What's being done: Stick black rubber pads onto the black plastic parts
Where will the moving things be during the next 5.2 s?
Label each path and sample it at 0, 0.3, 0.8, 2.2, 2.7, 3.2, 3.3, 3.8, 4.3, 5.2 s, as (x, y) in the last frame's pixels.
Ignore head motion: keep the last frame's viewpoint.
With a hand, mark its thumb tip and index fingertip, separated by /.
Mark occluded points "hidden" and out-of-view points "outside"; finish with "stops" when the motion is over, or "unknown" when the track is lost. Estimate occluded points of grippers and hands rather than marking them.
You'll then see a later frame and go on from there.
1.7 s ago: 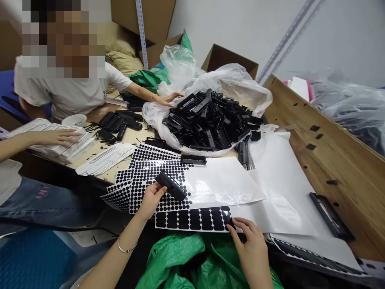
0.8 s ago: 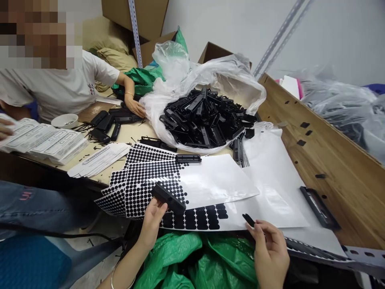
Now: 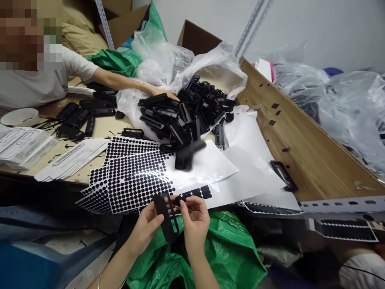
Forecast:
black plastic part: (166, 216) (165, 219) (168, 216) (158, 216) (164, 206) (169, 199) (159, 200) (149, 232) (145, 203) (167, 215)
black plastic part: hidden hidden hidden hidden (191, 180) (185, 168) (183, 166) (183, 170) stops
black plastic part: hidden hidden hidden hidden (208, 167) (202, 163) stops
black plastic part: hidden hidden hidden (215, 177) (219, 176) (215, 164) (215, 164) (210, 170) stops
left hand: (164, 212)/(170, 198) (163, 214)/(170, 202) (167, 208)/(172, 201) (160, 220)/(167, 212) (160, 198)/(167, 191) (163, 192)/(168, 185) (152, 195)/(158, 187) (139, 226)/(159, 203) (141, 208)/(144, 200) (165, 214)/(166, 206)
right hand: (182, 200)/(187, 197) (181, 205)/(179, 204) (191, 207)/(190, 209) (178, 164)/(181, 147) (193, 184)/(202, 166) (190, 172)/(194, 155) (187, 172)/(191, 156) (173, 196)/(178, 182) (187, 184)/(192, 172) (183, 180)/(190, 168)

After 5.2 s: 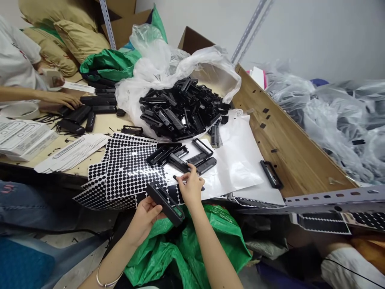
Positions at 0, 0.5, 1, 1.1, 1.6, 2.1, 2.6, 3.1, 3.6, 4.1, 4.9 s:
black plastic part: (165, 205) (165, 200) (169, 202) (168, 201) (169, 197) (169, 192) (169, 191) (167, 193) (166, 197) (166, 196) (186, 232)
left hand: (163, 204)/(163, 198) (166, 203)/(165, 194) (172, 208)/(169, 199) (172, 209)/(169, 199) (174, 205)/(171, 197) (174, 198)/(171, 191) (174, 198)/(171, 192) (173, 203)/(168, 196) (170, 207)/(165, 203) (170, 201)/(166, 193) (171, 179)/(176, 172)
right hand: (180, 176)/(186, 164) (186, 182)/(189, 178) (185, 214)/(182, 219) (184, 214)/(182, 220) (183, 207)/(180, 213) (184, 203)/(181, 207) (183, 203)/(180, 206) (181, 203)/(180, 209) (177, 203)/(181, 214) (168, 223)/(179, 194) (194, 237)/(190, 221)

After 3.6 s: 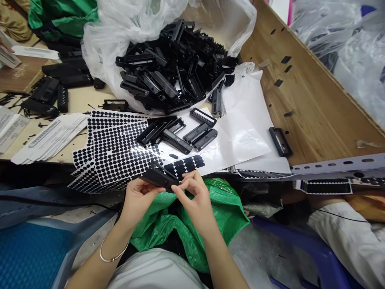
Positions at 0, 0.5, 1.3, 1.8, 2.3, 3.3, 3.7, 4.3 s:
black plastic part: (161, 178) (161, 178) (186, 209) hidden hidden hidden hidden hidden
black plastic part: (177, 142) (177, 142) (177, 142) (170, 138) (154, 143) (159, 150) (159, 149) (157, 142)
left hand: (166, 188)/(161, 184) (165, 183)/(161, 174) (165, 159)/(171, 150) (170, 141)/(175, 135) (154, 142)/(159, 138) (164, 154)/(165, 149) (165, 155)/(164, 151) (159, 145)/(159, 138)
right hand: (173, 184)/(178, 194) (165, 203)/(176, 173) (194, 213)/(189, 198) (183, 168)/(178, 166) (168, 159)/(167, 162) (164, 150)/(165, 153) (163, 151)/(174, 150) (176, 158)/(175, 159)

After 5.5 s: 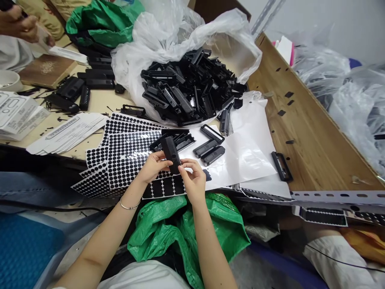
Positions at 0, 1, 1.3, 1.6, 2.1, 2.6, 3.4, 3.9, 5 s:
black plastic part: (171, 154) (171, 157) (169, 156) (170, 156) (170, 154) (173, 159) (175, 162) (175, 163) hidden
left hand: (175, 162)/(174, 155) (177, 167)/(175, 159) (172, 164)/(172, 156) (172, 166)/(172, 159) (174, 161)/(171, 154) (175, 166)/(174, 158) (174, 168)/(175, 161) (174, 168)/(175, 160) (163, 145)/(161, 144)
right hand: (180, 165)/(179, 169) (179, 166)/(189, 174) (179, 169)/(182, 158) (176, 166)/(178, 162) (173, 166)/(177, 157) (177, 173)/(176, 162) (175, 177)/(175, 172) (177, 176)/(176, 173) (190, 204)/(185, 198)

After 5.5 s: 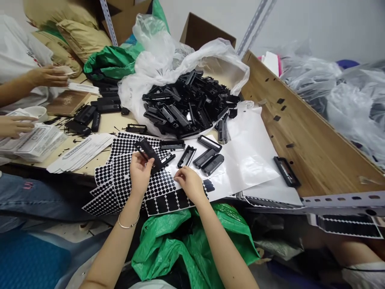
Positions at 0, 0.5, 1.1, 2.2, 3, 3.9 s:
black plastic part: (149, 154) (173, 170) (173, 168) (171, 179) (172, 173) (180, 170)
left hand: (155, 157)/(147, 154) (175, 174)/(170, 168) (176, 174)/(170, 169) (175, 184)/(173, 168) (166, 171)/(166, 170) (179, 176)/(179, 175)
right hand: (176, 177)/(175, 179) (179, 171)/(178, 173) (179, 170)/(178, 172) (196, 182)/(195, 175) (214, 193)/(216, 196) (195, 189)/(193, 192)

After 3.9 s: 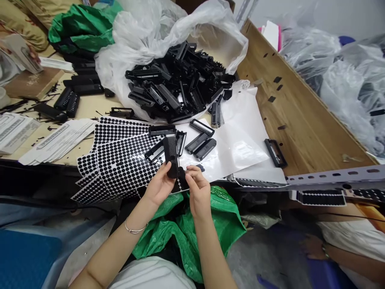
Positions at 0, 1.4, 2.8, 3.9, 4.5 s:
black plastic part: (171, 156) (173, 163) (174, 163) (174, 170) (174, 166)
left hand: (171, 161)/(171, 160) (179, 172)/(175, 168) (181, 177)/(179, 170) (183, 183)/(177, 174) (178, 176)/(177, 173)
right hand: (187, 173)/(185, 177) (191, 179)/(188, 182) (192, 182)/(191, 185) (186, 183)/(188, 190) (177, 188)/(182, 179)

